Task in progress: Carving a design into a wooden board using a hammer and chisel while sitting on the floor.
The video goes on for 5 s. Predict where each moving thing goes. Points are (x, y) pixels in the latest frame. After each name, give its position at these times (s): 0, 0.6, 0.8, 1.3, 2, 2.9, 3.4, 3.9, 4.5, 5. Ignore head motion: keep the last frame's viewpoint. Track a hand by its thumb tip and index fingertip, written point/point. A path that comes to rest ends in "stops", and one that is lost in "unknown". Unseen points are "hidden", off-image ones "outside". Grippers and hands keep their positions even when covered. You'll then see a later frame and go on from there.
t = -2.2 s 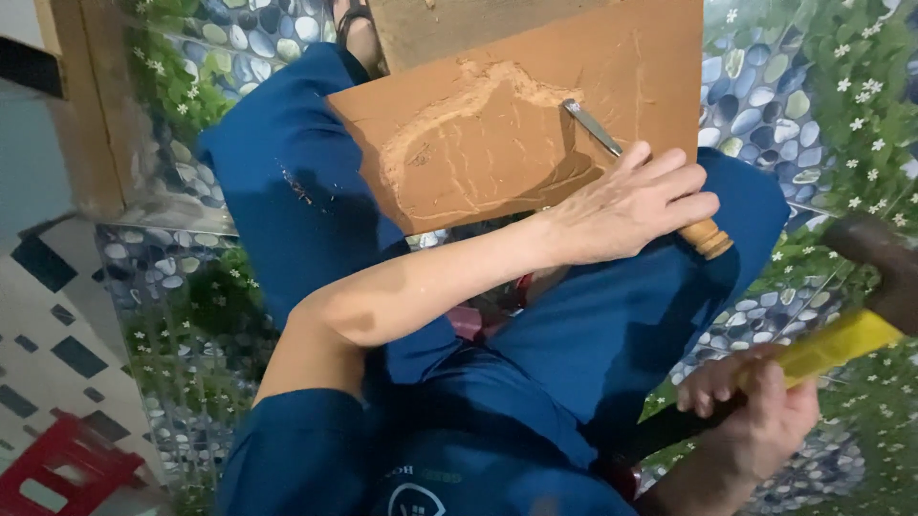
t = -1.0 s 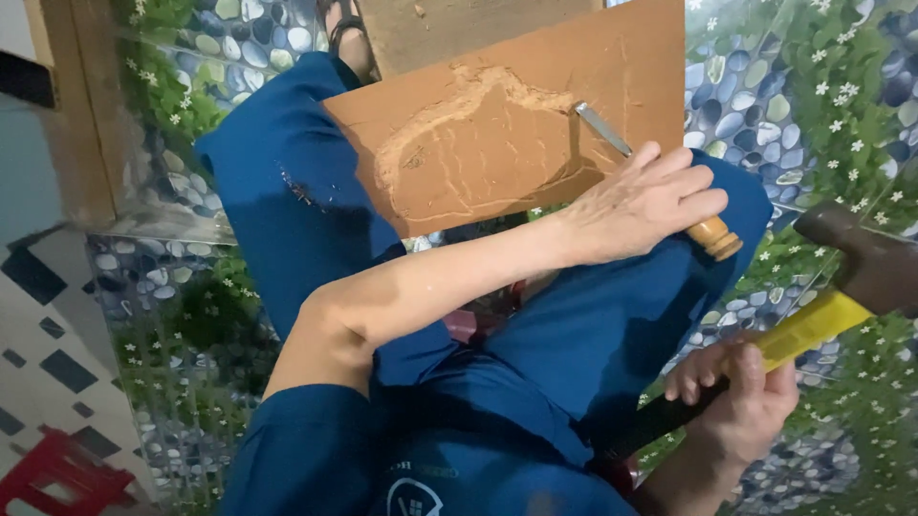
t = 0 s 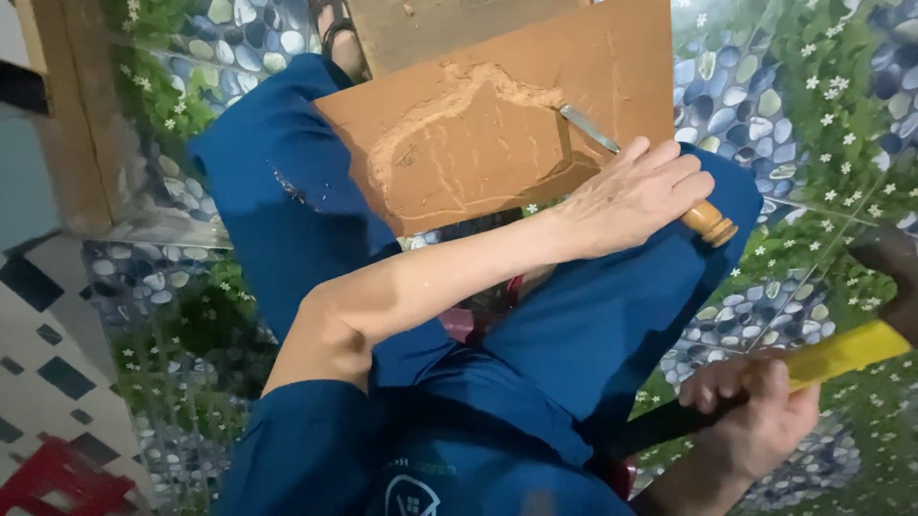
claw hammer with yellow and black handle: (829, 358) (738, 328) (789, 353) (728, 315) (720, 295) (764, 337) (757, 325) (757, 148) (730, 29) (765, 279)
chisel with wooden handle: (644, 172) (636, 173) (638, 166) (632, 156) (636, 133) (636, 142) (657, 130) (427, 47) (442, 65) (616, 141)
brown carved wooden board: (506, 115) (506, 115) (506, 115) (506, 115) (506, 115) (506, 115) (506, 115) (537, 105) (520, 110) (495, 105)
left hand: (691, 200)/(695, 189) (676, 209)/(682, 199) (681, 204)/(682, 194) (678, 183)/(679, 173) (678, 162)/(679, 163) (678, 179)/(681, 170) (701, 143)/(725, 151) (469, 33)/outside (525, 45)/(495, 11) (668, 187)/(674, 179)
right hand: (773, 360)/(766, 364) (698, 341)/(691, 339) (714, 351)/(699, 373) (690, 330)/(683, 329) (693, 317)/(679, 324) (717, 348)/(710, 348) (709, 332)/(705, 335) (700, 156)/(727, 138) (688, 49)/(698, 43) (718, 297)/(719, 292)

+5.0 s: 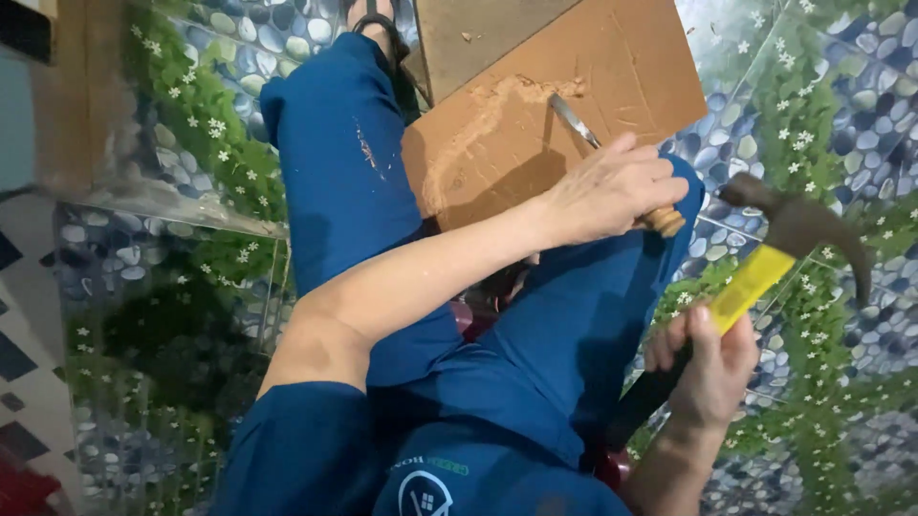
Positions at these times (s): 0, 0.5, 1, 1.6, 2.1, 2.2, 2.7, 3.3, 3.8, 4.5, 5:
claw hammer with yellow and black handle: (742, 291) (737, 323) (697, 315) (690, 315) (706, 315) (731, 331) (744, 348) (741, 343) (684, 295) (691, 293) (713, 282)
chisel with wooden handle: (614, 162) (618, 164) (613, 161) (611, 146) (609, 130) (618, 138) (618, 130) (623, 131) (613, 121) (611, 117) (608, 108)
left hand: (658, 206)/(665, 198) (657, 205)/(659, 199) (658, 198)/(654, 197) (662, 178)/(654, 177) (670, 161)/(664, 162) (678, 164)/(674, 161) (680, 159)/(680, 155) (685, 171)/(678, 165) (682, 151)/(666, 157) (679, 124)/(662, 139) (679, 121)/(662, 142)
right hand: (701, 306)/(701, 302) (691, 338)/(692, 335) (659, 333)/(660, 328) (655, 329)/(657, 331) (662, 332)/(667, 324) (681, 340)/(683, 340) (692, 357)/(693, 358) (680, 349)/(685, 347) (659, 307)/(652, 317) (660, 300)/(658, 307) (671, 293)/(675, 293)

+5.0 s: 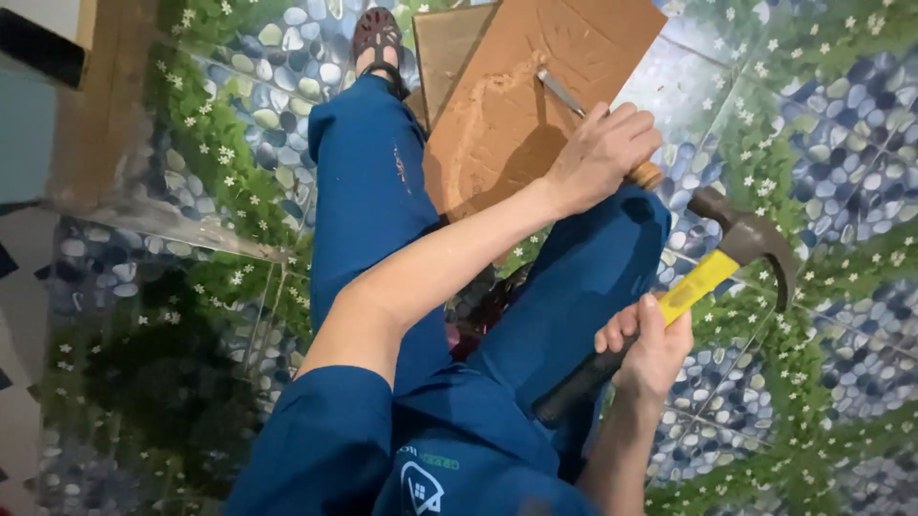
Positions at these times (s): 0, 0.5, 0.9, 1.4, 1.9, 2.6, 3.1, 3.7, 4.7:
claw hammer with yellow and black handle: (688, 290) (705, 296) (673, 276) (689, 277) (659, 235) (585, 216) (688, 272) (709, 298) (712, 302)
chisel with wooden handle: (597, 128) (606, 120) (597, 114) (588, 97) (558, 56) (467, 110) (576, 157) (596, 156) (599, 150)
brown carved wooden board: (532, 97) (532, 97) (532, 97) (532, 97) (532, 97) (521, 130) (500, 132) stops
left hand: (656, 140)/(642, 157) (658, 144)/(658, 139) (646, 130)/(646, 130) (645, 117)/(636, 122) (608, 58)/(617, 35) (481, 107)/(474, 89) (618, 191)/(622, 174) (651, 193)/(640, 180) (652, 163)/(645, 168)
right hand: (652, 300)/(655, 300) (653, 297)/(661, 294) (635, 284)/(640, 282) (644, 280)/(644, 286) (615, 241)/(630, 241) (556, 227)/(564, 220) (666, 285)/(664, 286) (683, 313)/(675, 311) (678, 312)/(679, 313)

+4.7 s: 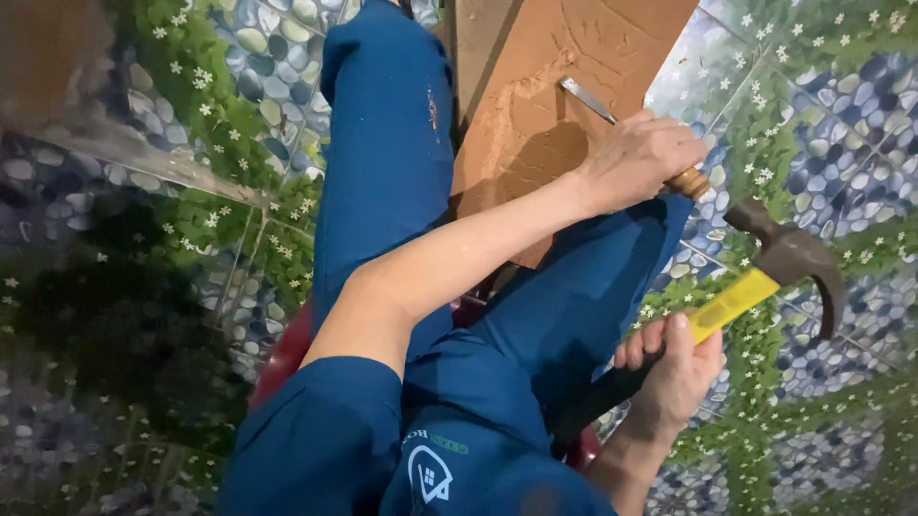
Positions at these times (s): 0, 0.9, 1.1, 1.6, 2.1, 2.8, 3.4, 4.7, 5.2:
claw hammer with yellow and black handle: (724, 308) (730, 300) (691, 287) (736, 310) (727, 290) (721, 298) (688, 275) (693, 280) (702, 282)
chisel with wooden handle: (633, 136) (629, 128) (624, 125) (625, 128) (627, 120) (626, 118) (618, 114) stops
left hand: (686, 159)/(681, 164) (687, 156)/(680, 152) (676, 146)/(668, 155) (679, 149)/(676, 153) (681, 158)/(670, 149) (673, 161)/(676, 143) (676, 147)/(673, 134) (666, 141)/(658, 139) (674, 141)/(664, 138)
right hand: (687, 315)/(688, 316) (693, 304)/(687, 309) (664, 292)/(656, 298) (697, 318)/(698, 314) (683, 298)/(683, 301) (681, 310)/(685, 310) (654, 285)/(656, 290) (657, 292)/(659, 292) (664, 295)/(667, 297)

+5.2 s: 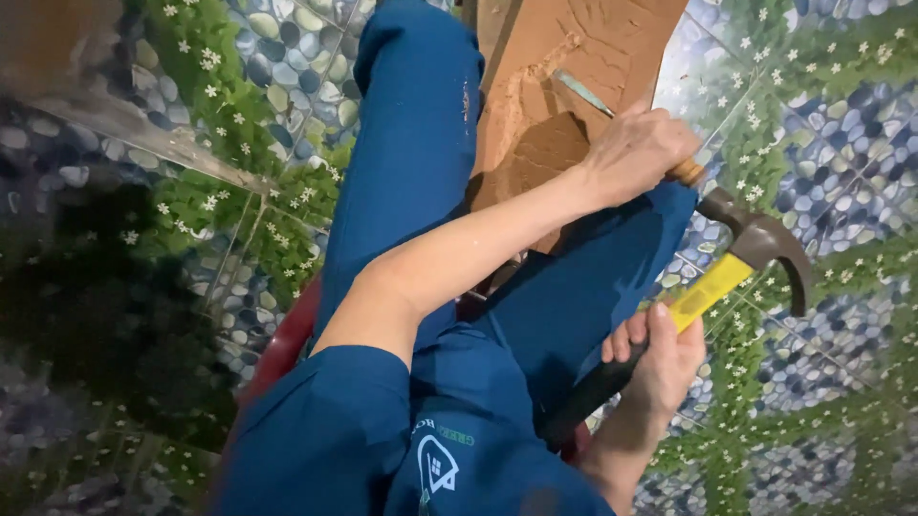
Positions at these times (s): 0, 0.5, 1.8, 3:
claw hammer with yellow and black handle: (703, 295) (698, 285) (726, 289) (720, 294)
left hand: (681, 157)/(673, 153) (675, 164)/(677, 145) (693, 143)/(678, 140) (676, 145)/(675, 148)

